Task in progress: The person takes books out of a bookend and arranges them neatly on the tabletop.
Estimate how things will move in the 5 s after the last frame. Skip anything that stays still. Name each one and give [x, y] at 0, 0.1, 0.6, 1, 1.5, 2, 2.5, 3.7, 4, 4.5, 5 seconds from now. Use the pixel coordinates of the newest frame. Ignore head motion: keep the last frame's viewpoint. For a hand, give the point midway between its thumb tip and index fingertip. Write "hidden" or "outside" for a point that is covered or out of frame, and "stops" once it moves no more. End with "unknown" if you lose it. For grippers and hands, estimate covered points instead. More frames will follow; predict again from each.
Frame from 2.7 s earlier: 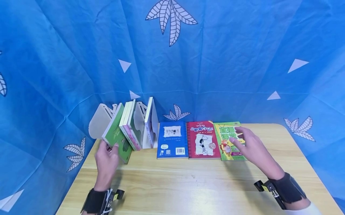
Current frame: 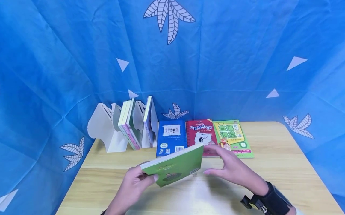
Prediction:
large light green book: [175, 165] [179, 166] [188, 172] [187, 172] [188, 170] [201, 158] [218, 142] [262, 120] [266, 121] [270, 128] [271, 134]
left hand: [156, 170] [159, 171] [167, 176] [167, 176] [166, 170] [160, 162] [143, 150] [118, 138] [115, 137] stops
right hand: [199, 160] [197, 161] [194, 169] [196, 172] [200, 169] [212, 159] [229, 143] [272, 119] [276, 119] [282, 120] [278, 124]

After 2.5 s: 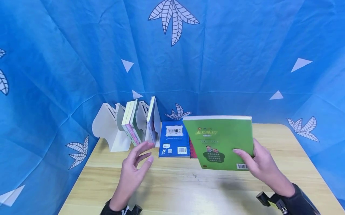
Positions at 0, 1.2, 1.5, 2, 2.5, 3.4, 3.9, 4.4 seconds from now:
large light green book: [220, 143] [265, 122] [270, 123] [274, 130] [275, 136] [271, 138] [268, 140] [267, 142]
left hand: [146, 149] [121, 138] [119, 137] [119, 136] [120, 135] [119, 136] [121, 133] [122, 131]
right hand: [232, 144] [276, 121] [280, 121] [286, 122] [282, 126] [278, 129] [279, 135] [279, 140]

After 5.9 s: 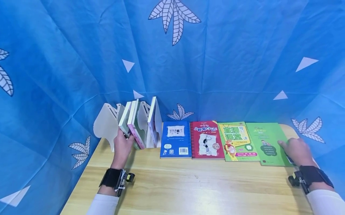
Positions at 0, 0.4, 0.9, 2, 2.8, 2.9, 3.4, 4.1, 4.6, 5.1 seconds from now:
pale green book with blue illustration: [126, 121] [126, 122] [125, 124] [119, 137] [122, 146] [125, 148] [147, 156] [171, 168] [185, 177] [195, 186]
left hand: [126, 128] [126, 131] [124, 132] [112, 143] [115, 155] [118, 156] [139, 162] [163, 172] [176, 179] [185, 189]
right hand: [281, 148] [282, 147] [284, 141] [255, 138] [244, 142] [242, 143] [230, 151] [212, 165] [204, 171] [201, 185]

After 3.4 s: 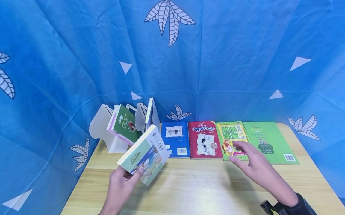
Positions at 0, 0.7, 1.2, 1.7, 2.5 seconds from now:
pale green book with blue illustration: [146, 156] [169, 168] [183, 176] [193, 184] [203, 182]
left hand: [138, 163] [161, 171] [174, 179] [183, 188] [182, 184]
right hand: [227, 150] [210, 164] [202, 170] [199, 184] [210, 182]

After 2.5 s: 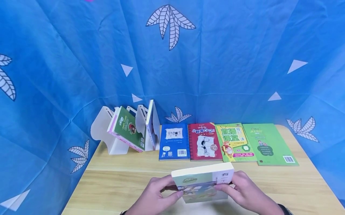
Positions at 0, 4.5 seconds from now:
left hand: [182, 185] [118, 134]

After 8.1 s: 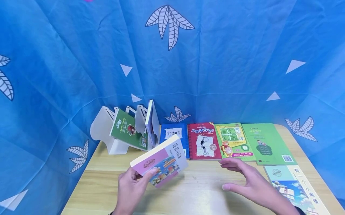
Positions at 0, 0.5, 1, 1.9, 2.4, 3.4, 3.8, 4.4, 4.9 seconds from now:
pink illustrated book: [161, 162] [180, 172] [190, 176] [200, 179] [216, 174] [240, 179] [247, 183] [251, 187] [251, 189]
left hand: [151, 166] [168, 171] [179, 174] [183, 172] [150, 151] [117, 142] [118, 142] [122, 138] [122, 138]
right hand: [217, 172] [204, 174] [200, 177] [208, 177] [222, 169] [243, 172] [249, 176] [251, 182] [256, 189]

